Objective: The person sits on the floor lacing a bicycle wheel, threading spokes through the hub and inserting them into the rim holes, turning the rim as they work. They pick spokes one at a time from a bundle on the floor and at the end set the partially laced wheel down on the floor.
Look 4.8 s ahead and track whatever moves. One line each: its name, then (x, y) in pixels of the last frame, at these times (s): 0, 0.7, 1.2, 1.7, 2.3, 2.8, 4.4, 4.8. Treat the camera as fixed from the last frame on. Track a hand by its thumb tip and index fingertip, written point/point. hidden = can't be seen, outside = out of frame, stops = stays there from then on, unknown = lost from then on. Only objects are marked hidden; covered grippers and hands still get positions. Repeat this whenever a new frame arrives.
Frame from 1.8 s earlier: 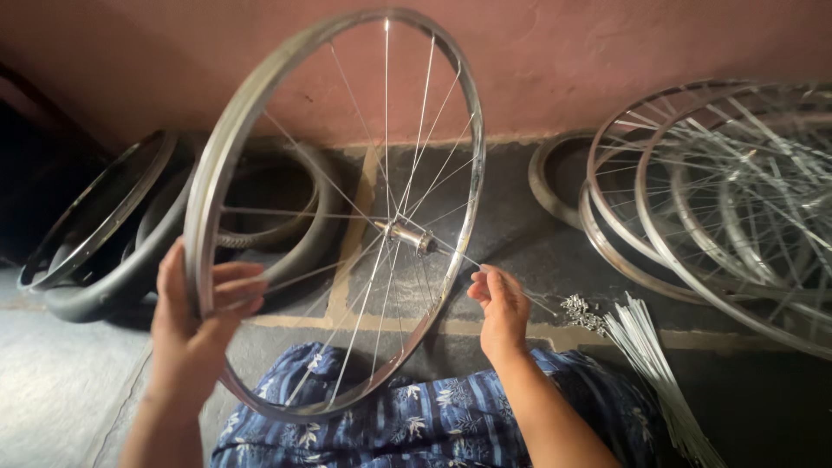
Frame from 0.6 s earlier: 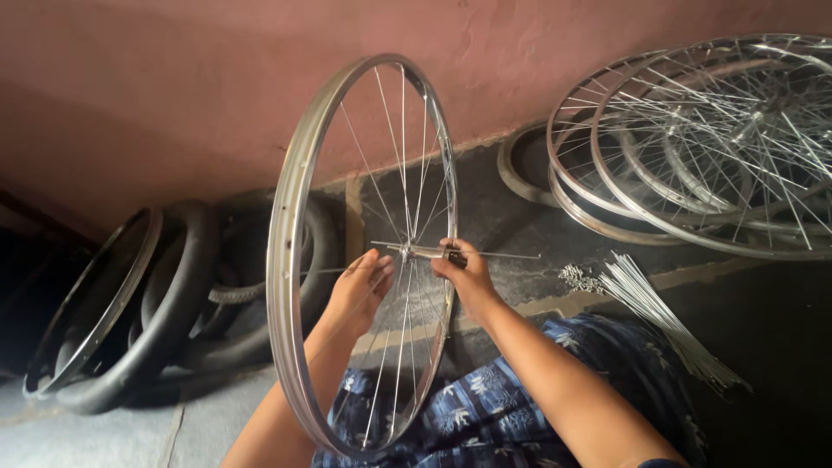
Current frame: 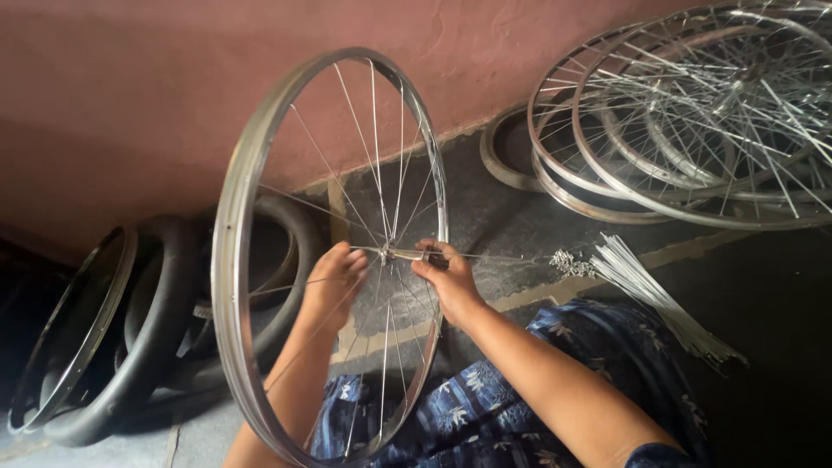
partially laced bicycle wheel: (364, 255) (359, 260) (360, 257) (364, 257) (387, 234) (415, 214) (438, 243) (437, 240)
single metal spoke: (449, 255) (316, 230) (324, 210) (331, 213) hidden hidden hidden hidden
left hand: (340, 247)/(345, 242) (249, 212)/(258, 214) (308, 145)/(261, 149) (268, 167)/(282, 152) (283, 209)/(247, 159) (310, 159)/(294, 108) (384, 83)/(366, 81) (380, 81)/(357, 85)
right hand: (414, 262)/(419, 239) (409, 267)/(413, 242) (407, 268)/(414, 243) (411, 267)/(416, 244) (432, 245)/(428, 242) (441, 261)/(445, 264) (448, 227)/(430, 226) (448, 234)/(437, 229)

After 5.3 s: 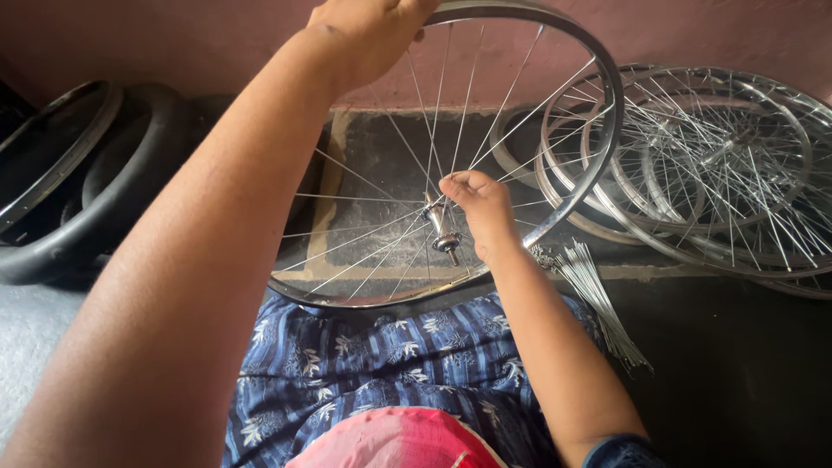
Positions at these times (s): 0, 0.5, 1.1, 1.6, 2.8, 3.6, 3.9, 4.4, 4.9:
partially laced bicycle wheel: (435, 189) (434, 191) (429, 196) (412, 205) (384, 181) (395, 133) (386, 130) (398, 127) (404, 132)
left hand: outside/(424, 24) outside/(416, 36) (432, 36)/(426, 51) (393, 58)/(377, 80) (295, 214)/(307, 184) (335, 95)/(338, 64) (324, 93)/(331, 72) (337, 106)/(348, 78) (343, 121)/(361, 95)
right hand: (444, 184)/(443, 181) (443, 188)/(442, 185) (444, 197)/(443, 191) (438, 232)/(428, 224) (406, 209)/(394, 189) (574, 311)/(600, 282) (597, 316)/(605, 299) (540, 284)/(540, 279) (538, 270)/(541, 271)

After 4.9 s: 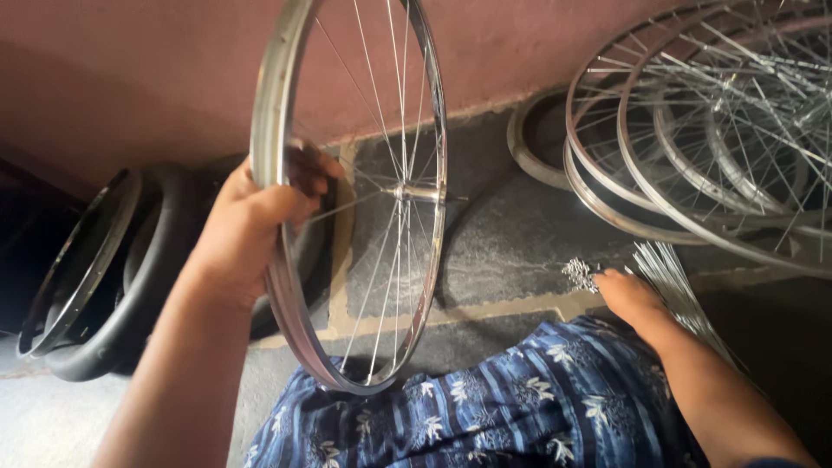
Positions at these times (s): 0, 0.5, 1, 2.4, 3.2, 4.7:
partially laced bicycle wheel: (377, 191) (380, 189) (390, 213) (396, 234) (400, 234) (391, 242)
left hand: (302, 200)/(317, 163) (307, 215)/(330, 175) (390, 281)/(389, 249) (465, 286)/(470, 279) (458, 291)/(467, 282) (453, 283)/(460, 272)
right hand: (594, 277)/(598, 276) (601, 278)/(593, 272) (533, 357)/(531, 347) (464, 447)/(458, 433) (504, 321)/(498, 308) (453, 309)/(449, 301)

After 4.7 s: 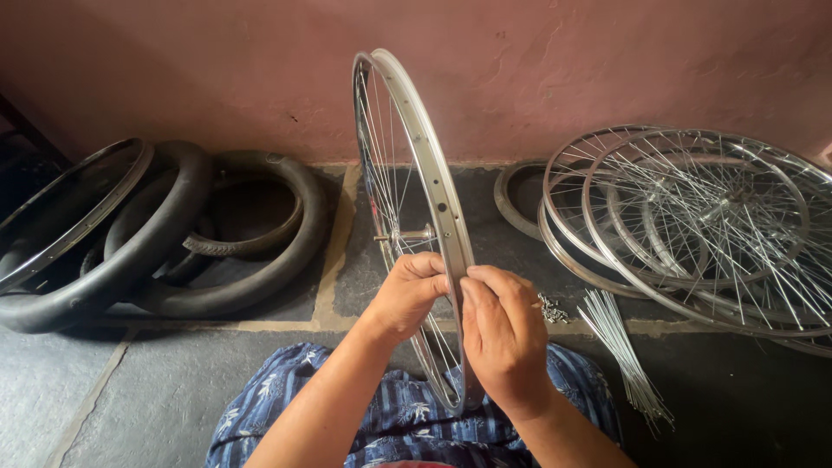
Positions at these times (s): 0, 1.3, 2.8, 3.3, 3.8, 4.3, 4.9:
left hand: (452, 281)/(458, 274) (456, 282)/(470, 280) (443, 284)/(454, 291) (442, 283)/(457, 278) (441, 283)/(454, 279) (450, 302)/(455, 298) (451, 293)/(458, 293)
right hand: (464, 287)/(466, 277) (472, 311)/(461, 287) (463, 378)/(467, 340) (462, 307)/(466, 279) (457, 308)/(453, 289) (460, 306)/(460, 291) (468, 308)/(468, 297)

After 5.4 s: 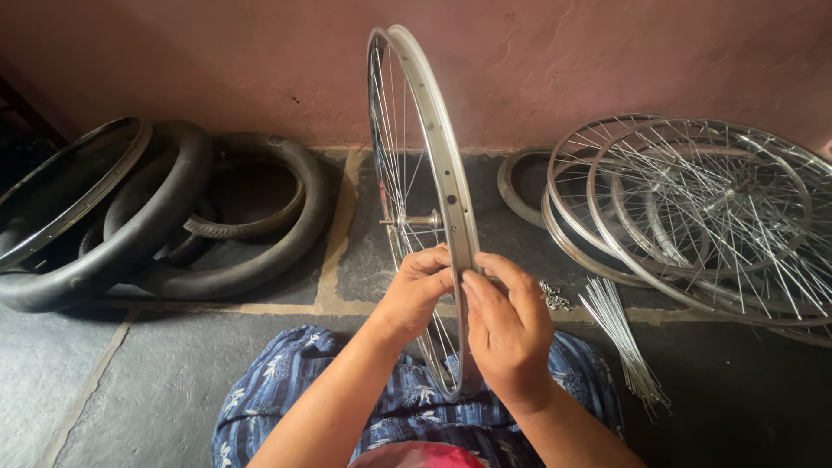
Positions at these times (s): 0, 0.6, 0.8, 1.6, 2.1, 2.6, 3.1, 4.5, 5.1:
left hand: (458, 273)/(466, 270) (457, 269)/(467, 267) (458, 272)/(468, 271) (459, 275)/(467, 270) (458, 272)/(468, 271) (449, 285)/(464, 269) (454, 282)/(468, 270) (450, 278)/(464, 284) (445, 286)/(459, 281)
right hand: (467, 284)/(471, 270) (453, 290)/(458, 274) (471, 291)/(472, 271) (466, 283)/(469, 272) (464, 280)/(467, 268) (467, 304)/(466, 281) (466, 310)/(463, 281) (462, 361)/(466, 320) (459, 362)/(462, 322)

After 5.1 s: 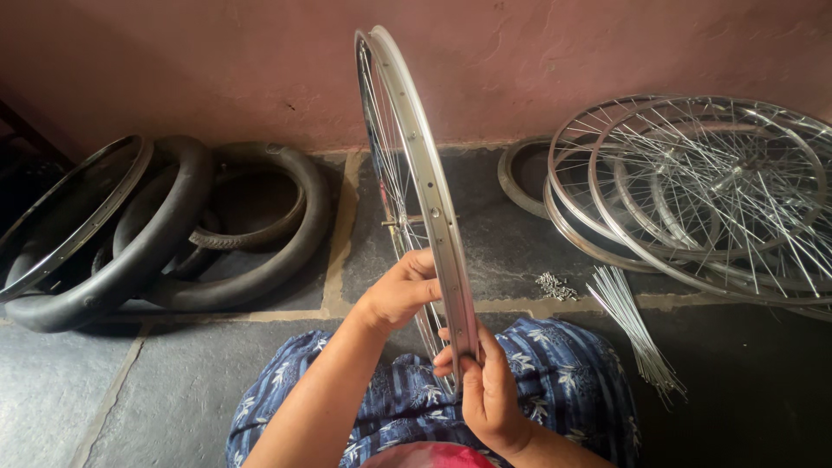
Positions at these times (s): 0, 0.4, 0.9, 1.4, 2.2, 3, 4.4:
partially laced bicycle wheel: (415, 217) (414, 216) (412, 216) (394, 213) (378, 215) (364, 219) (343, 213)
left hand: (447, 284)/(461, 278) (446, 281)/(459, 291) (443, 281)/(455, 291) (373, 267)/(372, 230) (325, 319)/(302, 250) (287, 301)/(275, 225) (227, 303)/(215, 223)
right hand: (467, 360)/(466, 319) (465, 362)/(466, 319) (460, 363)/(463, 320) (414, 360)/(404, 315) (636, 350)/(639, 332) (675, 359)/(680, 371) (526, 239)/(511, 236)

